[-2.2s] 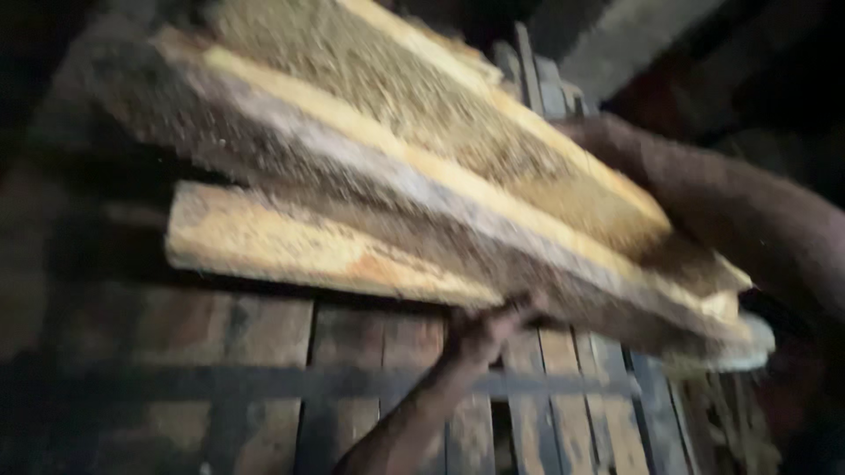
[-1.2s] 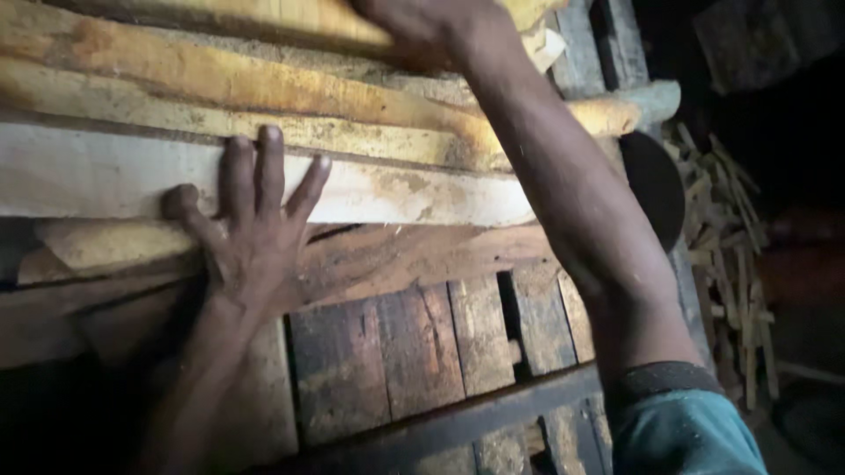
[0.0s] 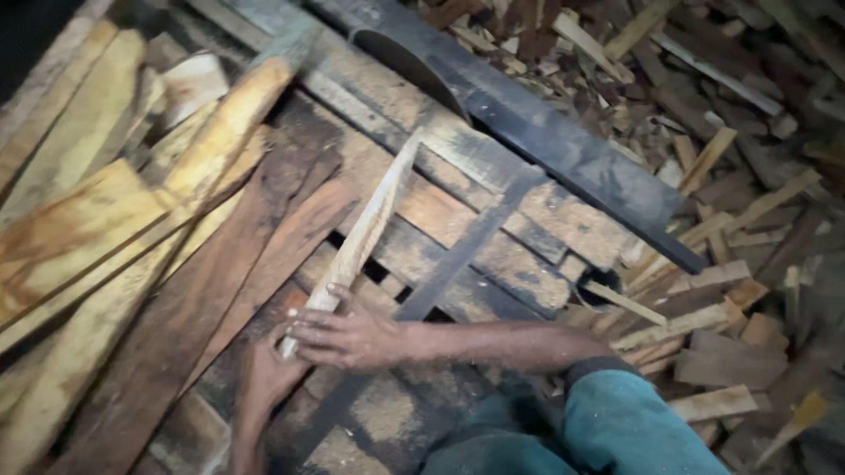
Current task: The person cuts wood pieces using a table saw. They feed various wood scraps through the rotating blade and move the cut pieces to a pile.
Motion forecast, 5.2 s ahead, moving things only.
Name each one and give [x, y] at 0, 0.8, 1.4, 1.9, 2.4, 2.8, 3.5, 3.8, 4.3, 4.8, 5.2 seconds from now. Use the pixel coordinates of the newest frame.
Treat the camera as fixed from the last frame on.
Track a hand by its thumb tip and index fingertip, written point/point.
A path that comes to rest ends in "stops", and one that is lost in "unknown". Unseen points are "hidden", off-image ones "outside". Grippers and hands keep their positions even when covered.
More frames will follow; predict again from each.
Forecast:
pale pointed plank: [337, 277] [456, 188] [430, 177] [429, 197] [416, 208] [386, 102] [405, 207] [404, 206] [398, 196] [407, 173] [424, 159]
sliding wooden saw table with metal fence: [323, 369] [386, 295] [370, 272] [373, 298] [346, 314] [320, 350] [320, 350] [320, 350] [337, 328] [343, 297] [359, 336]
left hand: [317, 350]/[302, 326] [469, 238]/[429, 196] [435, 223]/[387, 185] [455, 245]/[419, 225] [424, 201]/[397, 199] [432, 156]/[402, 148] [410, 258]/[364, 234] [420, 264]/[367, 238] [420, 254]/[367, 230] [425, 230]/[376, 194] [301, 295]/[259, 286]
right hand: [321, 349]/[299, 346] [451, 211]/[441, 184] [428, 186]/[415, 158] [444, 202]/[430, 178] [478, 178]/[478, 151] [423, 124]/[421, 106] [404, 228]/[399, 202] [404, 231]/[398, 202] [401, 208]/[393, 182] [411, 191]/[403, 167] [419, 196]/[408, 173]

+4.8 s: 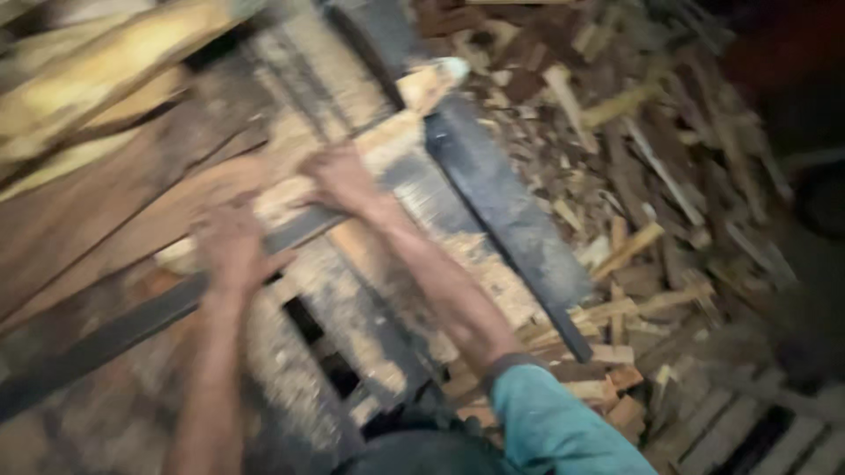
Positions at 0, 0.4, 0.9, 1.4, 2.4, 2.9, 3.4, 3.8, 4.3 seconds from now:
short reddish-brown plank: [139, 237] [139, 237] outside [294, 225] [362, 200] [331, 155] [307, 212] [330, 193] [309, 201]
sliding wooden saw table with metal fence: [172, 290] [170, 346] [170, 346] [170, 346] [169, 328] [137, 269] [149, 317] [89, 349] [89, 349]
left hand: [300, 255]/[255, 191] [94, 284]/[31, 254] [47, 310]/outside [231, 270]/[239, 269] [309, 276]/[264, 233] [291, 229]/[254, 162] [311, 231]/[284, 210] [301, 221]/[266, 207] [349, 289]/[334, 267]
right hand: [309, 199]/[311, 166] [292, 229]/[288, 197] outside [228, 270]/[213, 248] [317, 234]/[317, 204] [291, 190]/[288, 155] [315, 221]/[315, 192] [383, 218]/[403, 191] [276, 231]/[280, 194]

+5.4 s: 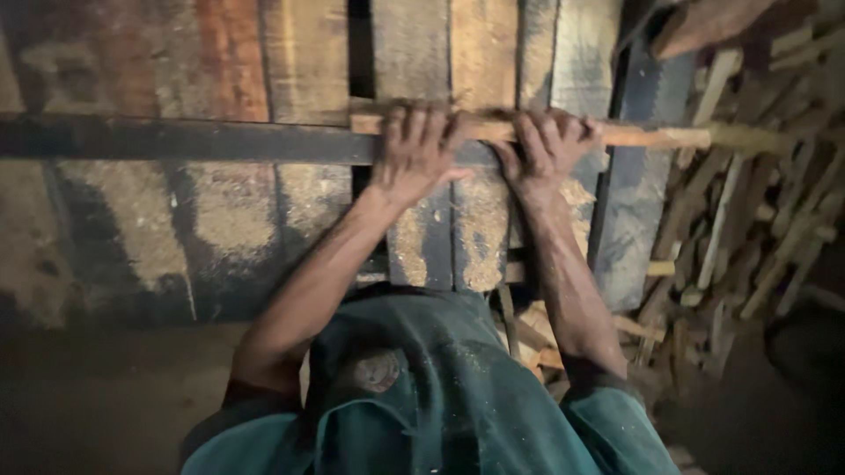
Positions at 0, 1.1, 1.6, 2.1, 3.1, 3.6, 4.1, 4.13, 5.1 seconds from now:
short reddish-brown plank: [528, 131] [579, 105] outside hidden hidden hidden hidden hidden hidden
long reddish-brown plank: outside outside outside outside [430, 119] [452, 135] [473, 118] [479, 112] [519, 170]
sliding wooden saw table with metal fence: [238, 129] [292, 110] [258, 188] [277, 159] [290, 154] [290, 154] [278, 128] [283, 123] [305, 163]
left hand: [470, 177]/[457, 111] [479, 162]/[481, 71] [373, 116]/[354, 100] [193, 9]/outside [436, 139]/[415, 133] [377, 181]/[364, 113] [405, 174]/[396, 110] [405, 169]/[397, 102] [463, 191]/[459, 167]
right hand: [488, 135]/[515, 116] [480, 109]/[510, 71] [502, 270]/[580, 242] [374, 223]/[386, 206] [475, 162]/[499, 124] [529, 167]/[549, 140] [465, 141]/[491, 108] [467, 135]/[494, 103] [590, 234]/[638, 214]

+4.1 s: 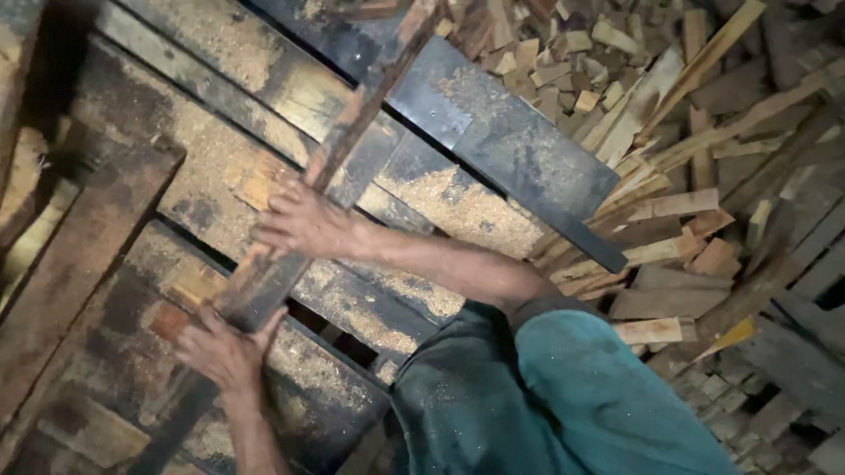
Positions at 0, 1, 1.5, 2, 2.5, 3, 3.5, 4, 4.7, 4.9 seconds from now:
long reddish-brown plank: [304, 205] [306, 257] [119, 293] [280, 280] [289, 275] [294, 299] [254, 232] [288, 264] hidden hidden
sliding wooden saw table with metal fence: [211, 363] [238, 373] [229, 387] [229, 387] [229, 387] [244, 393] [206, 367] [255, 356] [208, 393] [208, 393]
left hand: [281, 313]/[207, 306] [274, 321]/[247, 316] [341, 270]/[329, 253] [317, 336]/[218, 329] [303, 320]/[229, 320] [313, 355]/[244, 342] [277, 312]/[193, 288] [309, 343]/[239, 305] outside outside
right hand: [269, 263]/[250, 233] [343, 267]/[347, 215] [190, 324]/[221, 269] [301, 276]/[293, 246] [305, 275]/[299, 247] [289, 306]/[286, 281] [250, 250]/[232, 210] [307, 249]/[292, 222] [137, 210]/[102, 189] [153, 289]/[137, 282]

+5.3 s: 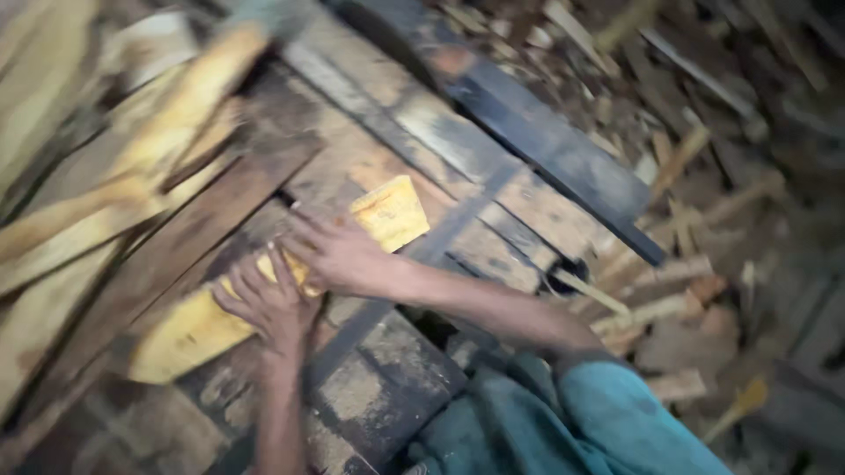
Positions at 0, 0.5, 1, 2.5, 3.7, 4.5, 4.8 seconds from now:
wide yellow board with orange stain: [277, 284] [417, 206] [434, 177] [395, 160] [375, 104] [397, 185] [393, 217]
sliding wooden saw table with metal fence: [284, 376] [284, 376] [309, 315] [309, 288] [278, 352] [278, 352] [312, 341]
left hand: [314, 266]/[269, 245] [422, 271]/[377, 224] [420, 249]/[381, 203] [395, 219]/[350, 159] [427, 159]/[406, 151] [406, 237]/[365, 204] [415, 261]/[367, 239]
right hand: [318, 282]/[288, 235] [412, 221]/[405, 193] [420, 201]/[416, 172] [387, 165]/[378, 134] [397, 142]/[397, 95] [394, 210]/[388, 182] [402, 220]/[395, 187]

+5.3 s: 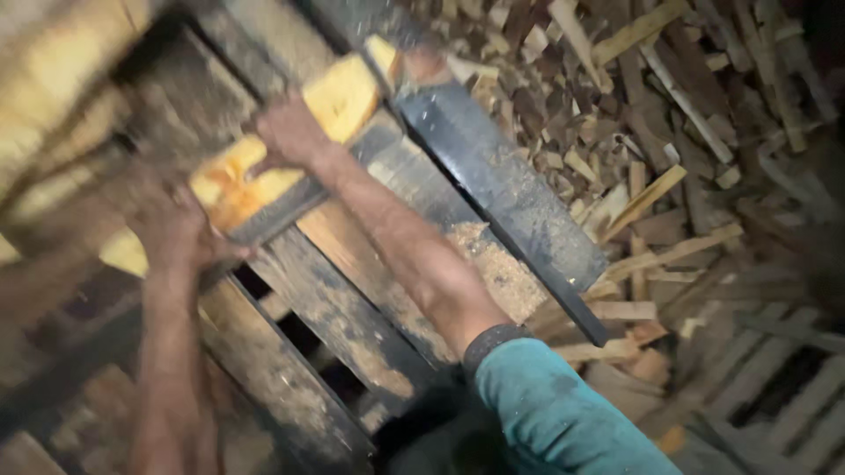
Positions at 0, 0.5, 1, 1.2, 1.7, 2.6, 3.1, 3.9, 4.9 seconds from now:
wide yellow board with orange stain: [251, 172] [312, 190] [315, 185] [305, 189] [296, 190] [328, 149] outside hidden hidden
narrow yellow board: outside outside outside outside outside outside outside [29, 367] [329, 186]
sliding wooden saw table with metal fence: [92, 323] [147, 336] [109, 354] [109, 354] [94, 368] [166, 304] [58, 428] [58, 428] [226, 291]
left hand: [257, 261]/[177, 179] [293, 276]/[249, 215] [277, 235]/[255, 200] [273, 234]/[250, 202] [282, 245]/[255, 206] [273, 194]/[273, 171] outside [77, 373]/[1, 342] [338, 242]/[287, 191]
right hand: [252, 187]/[249, 139] [311, 203]/[309, 162] [328, 201]/[339, 161] [322, 206]/[334, 165] [284, 235]/[272, 173] [304, 185]/[303, 144] [218, 296]/[218, 261] [129, 383]/[93, 348] [331, 200]/[333, 166]

